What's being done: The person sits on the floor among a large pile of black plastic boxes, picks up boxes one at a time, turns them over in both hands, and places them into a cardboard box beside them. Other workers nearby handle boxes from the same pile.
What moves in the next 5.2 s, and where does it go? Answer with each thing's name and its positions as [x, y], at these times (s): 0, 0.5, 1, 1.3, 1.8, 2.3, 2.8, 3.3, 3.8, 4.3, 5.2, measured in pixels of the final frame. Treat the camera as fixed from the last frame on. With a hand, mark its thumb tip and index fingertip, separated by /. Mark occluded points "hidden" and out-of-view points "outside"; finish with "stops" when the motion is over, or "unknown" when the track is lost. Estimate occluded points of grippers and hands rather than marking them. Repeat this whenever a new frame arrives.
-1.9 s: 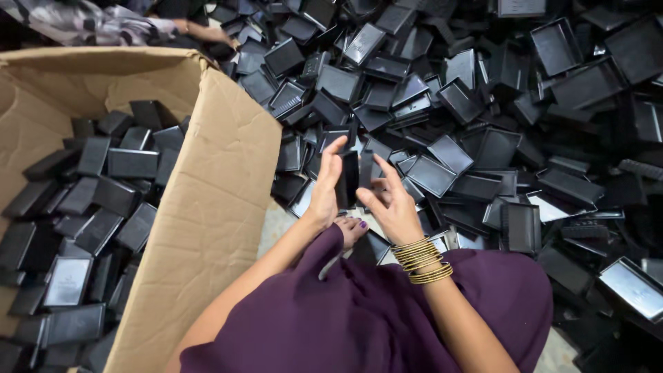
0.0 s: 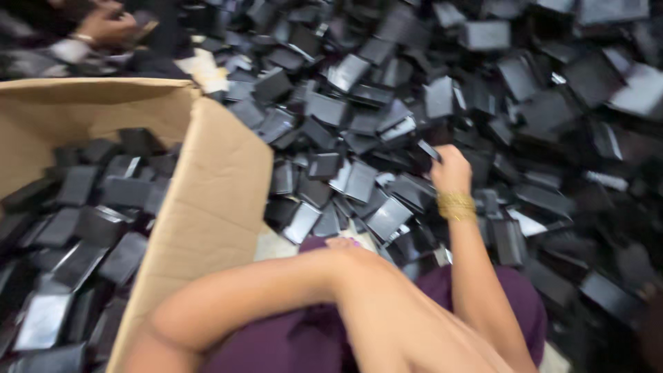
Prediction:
black plastic box tray: hidden hidden [421, 160] [432, 162] [384, 180] [368, 188] [362, 192] [369, 200] [355, 201] [182, 163] hidden
black plastic box lid: hidden hidden hidden hidden [415, 185] [387, 188] [375, 191] [377, 199] [358, 188] [189, 142] hidden
black plastic box tray: hidden hidden hidden hidden hidden hidden hidden hidden [414, 199] [407, 202] [358, 188]
right hand: [434, 153]/[432, 147] [477, 144]/[495, 137] [416, 179]/[431, 145] [419, 179]/[440, 152] [399, 199]/[406, 177] [380, 205]/[403, 172] [371, 207]/[388, 167] [365, 223]/[385, 170] [365, 219]/[370, 191] [405, 201]/[419, 188] [393, 211]/[399, 201]

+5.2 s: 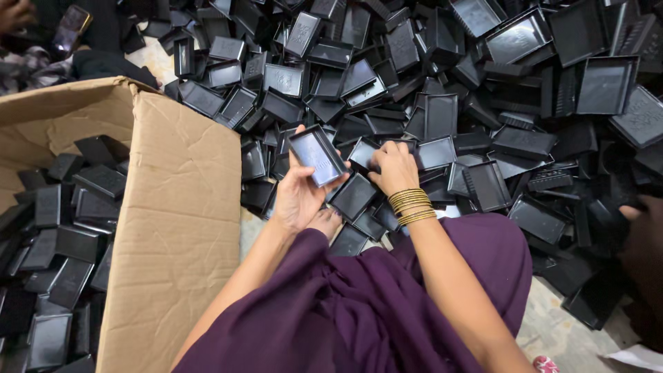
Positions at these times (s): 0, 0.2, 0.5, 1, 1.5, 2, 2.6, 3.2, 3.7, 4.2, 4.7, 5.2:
black plastic box tray: [317, 155] [310, 158] [311, 161] [325, 163] [320, 164] [325, 166] [305, 178] hidden hidden hidden hidden hidden
black plastic box lid: hidden [372, 136] [385, 153] [347, 144] [331, 159] [329, 158] [306, 165] hidden hidden hidden hidden hidden
closed black plastic box: hidden hidden hidden hidden hidden hidden hidden hidden [380, 142] [130, 173] hidden hidden
left hand: [306, 163]/[304, 129] [283, 146]/[300, 124] [293, 150]/[299, 130] [319, 156]/[312, 130] [320, 157]/[312, 132] [304, 148]/[312, 147] [297, 159]/[288, 173] [130, 165]/[134, 149] [353, 153]/[356, 144] [326, 226]/[329, 220] [117, 154]/[122, 140] [330, 144]/[314, 119]
right hand: [370, 173]/[374, 161] [376, 153]/[380, 146] [382, 157]/[400, 136] [352, 167]/[359, 132] [334, 178]/[337, 141] [331, 187]/[341, 142] [322, 190]/[329, 180] [473, 121]/[492, 95] [382, 136]/[382, 122] [406, 126]/[423, 106] [493, 112]/[511, 95] [344, 169]/[336, 152]

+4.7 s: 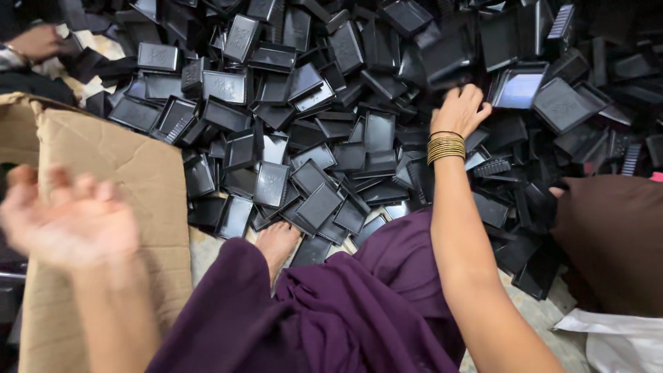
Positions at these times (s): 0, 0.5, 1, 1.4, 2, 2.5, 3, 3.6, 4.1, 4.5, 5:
black plastic box tray: hidden [273, 144] [274, 184] [256, 180] [261, 176] [267, 175] [264, 194] hidden hidden hidden hidden
black plastic box lid: hidden hidden hidden [324, 131] [275, 165] [274, 170] [266, 179] hidden hidden hidden hidden
black plastic box lid: hidden hidden hidden hidden hidden hidden hidden hidden [305, 167] [285, 169] [318, 138]
left hand: [24, 185]/[30, 168] [283, 151]/[263, 126] [237, 169]/[256, 162] [228, 171]/[243, 153] [242, 164]/[250, 142] [255, 164]/[258, 152] [249, 179]/[241, 194] [239, 165]/[223, 133] [227, 165]/[258, 146] [235, 167]/[260, 147] [223, 169]/[252, 148]
right hand: [437, 108]/[451, 92] [300, 177]/[289, 160] [329, 160]/[337, 153] [319, 157]/[330, 150] [279, 188]/[286, 154] [276, 201]/[270, 156] [274, 205]/[269, 180] [339, 156]/[344, 147] [318, 174]/[313, 163] [300, 163]/[296, 146] [318, 153]/[324, 130]

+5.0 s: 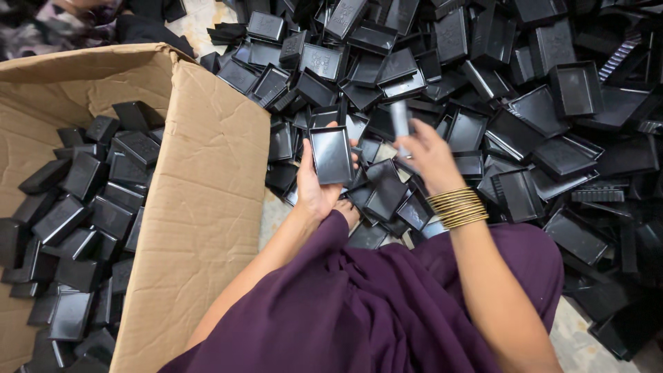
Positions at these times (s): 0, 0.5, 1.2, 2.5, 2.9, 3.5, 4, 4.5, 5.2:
black plastic box tray: [331, 155] [333, 154] [339, 158] [339, 161] [350, 167] [340, 170] [140, 148] hidden hidden
black plastic box lid: [401, 126] [354, 146] [350, 155] [350, 158] [352, 156] [344, 162] [138, 134] [121, 186] [121, 186]
black plastic box tray: hidden hidden hidden hidden hidden hidden hidden [411, 146] [383, 137]
left hand: [306, 139]/[336, 125] [306, 141]/[328, 123] [326, 145]/[341, 124] [335, 152]/[343, 128] [322, 145]/[324, 119] [347, 159]/[324, 159] [122, 185]/[176, 142] [327, 130]/[333, 121] [378, 153]/[388, 131]
right hand: [398, 141]/[408, 119] [346, 173]/[365, 128] [347, 173]/[361, 126] [343, 179]/[353, 129] [341, 179]/[359, 132] [347, 185]/[352, 166] [405, 138]/[422, 125] [421, 136]/[431, 130] [383, 156]/[396, 135]

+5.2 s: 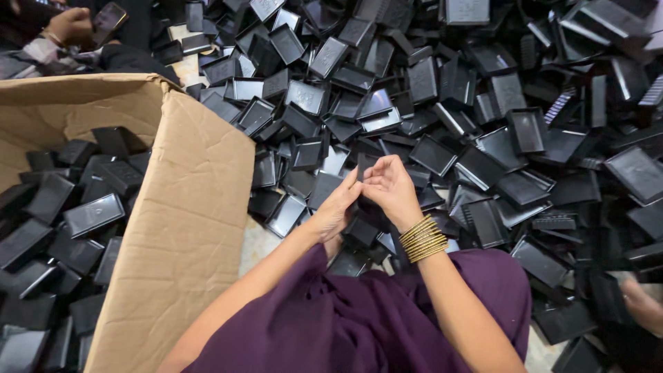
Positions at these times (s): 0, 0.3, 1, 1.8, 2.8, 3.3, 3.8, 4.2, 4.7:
black plastic box tray: [365, 169] [367, 198] [332, 181] [338, 182] hidden hidden hidden hidden hidden
black plastic box lid: hidden [369, 156] [345, 179] [346, 176] hidden hidden [61, 195] stops
black plastic box lid: hidden hidden hidden hidden hidden [444, 128] [444, 128] [445, 131] [330, 186]
left hand: [361, 184]/[369, 164] [367, 202]/[354, 162] [328, 171]/[335, 157] [316, 165]/[325, 156] [110, 178]/[120, 155] [308, 162]/[308, 152] [305, 168]/[331, 162] [300, 171]/[320, 155] [306, 170]/[322, 154]
right hand: [364, 187]/[376, 167] [380, 169]/[391, 146] [339, 205]/[356, 166] [337, 206]/[349, 163] [434, 107]/[461, 83] [330, 204]/[330, 190] [382, 157]/[390, 139] [432, 148]/[451, 134] [334, 200]/[344, 166]

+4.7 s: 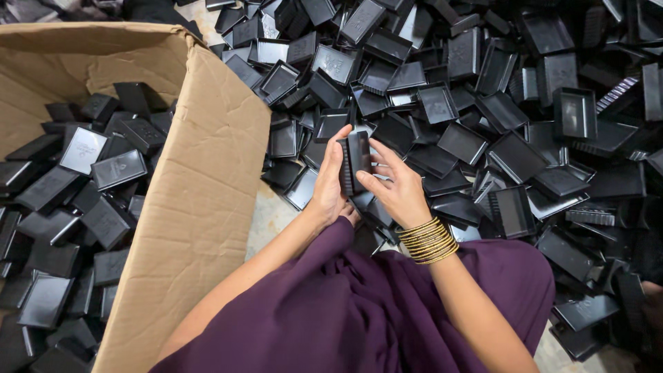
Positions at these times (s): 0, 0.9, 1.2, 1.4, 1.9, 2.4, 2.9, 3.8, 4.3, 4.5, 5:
black plastic box tray: [346, 166] [356, 162] [348, 172] [342, 183] [255, 160] [142, 130] stops
black plastic box tray: hidden hidden hidden hidden [482, 189] [345, 152] [332, 158] [331, 163] [330, 164] [333, 168] [343, 163]
black plastic box lid: hidden hidden hidden hidden hidden hidden [389, 165] [383, 160] [356, 150] [345, 164] [351, 160]
left hand: [333, 143]/[350, 126] [340, 146]/[349, 134] [344, 153]/[334, 160] [324, 158]/[318, 152] [248, 142]/[268, 127] [342, 164]/[332, 129] [309, 143]/[326, 128] [313, 144]/[327, 130] [314, 144]/[326, 130] [321, 146]/[334, 132] [323, 147]/[337, 133]
right hand: [359, 176]/[372, 141] [353, 188]/[375, 138] [361, 188]/[367, 160] [353, 197]/[359, 174] [476, 196]/[493, 193] [401, 171]/[400, 157] [399, 161]/[405, 151] [366, 169]/[394, 153] [359, 173]/[371, 134] [339, 187]/[352, 143] [339, 185]/[365, 140]

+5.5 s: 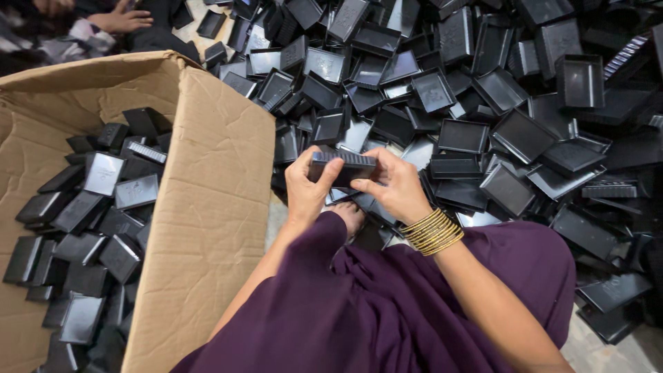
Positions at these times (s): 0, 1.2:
left hand: [339, 160]/[326, 168] [275, 119]/[306, 105]
right hand: [355, 184]/[359, 164] [431, 145]/[421, 131]

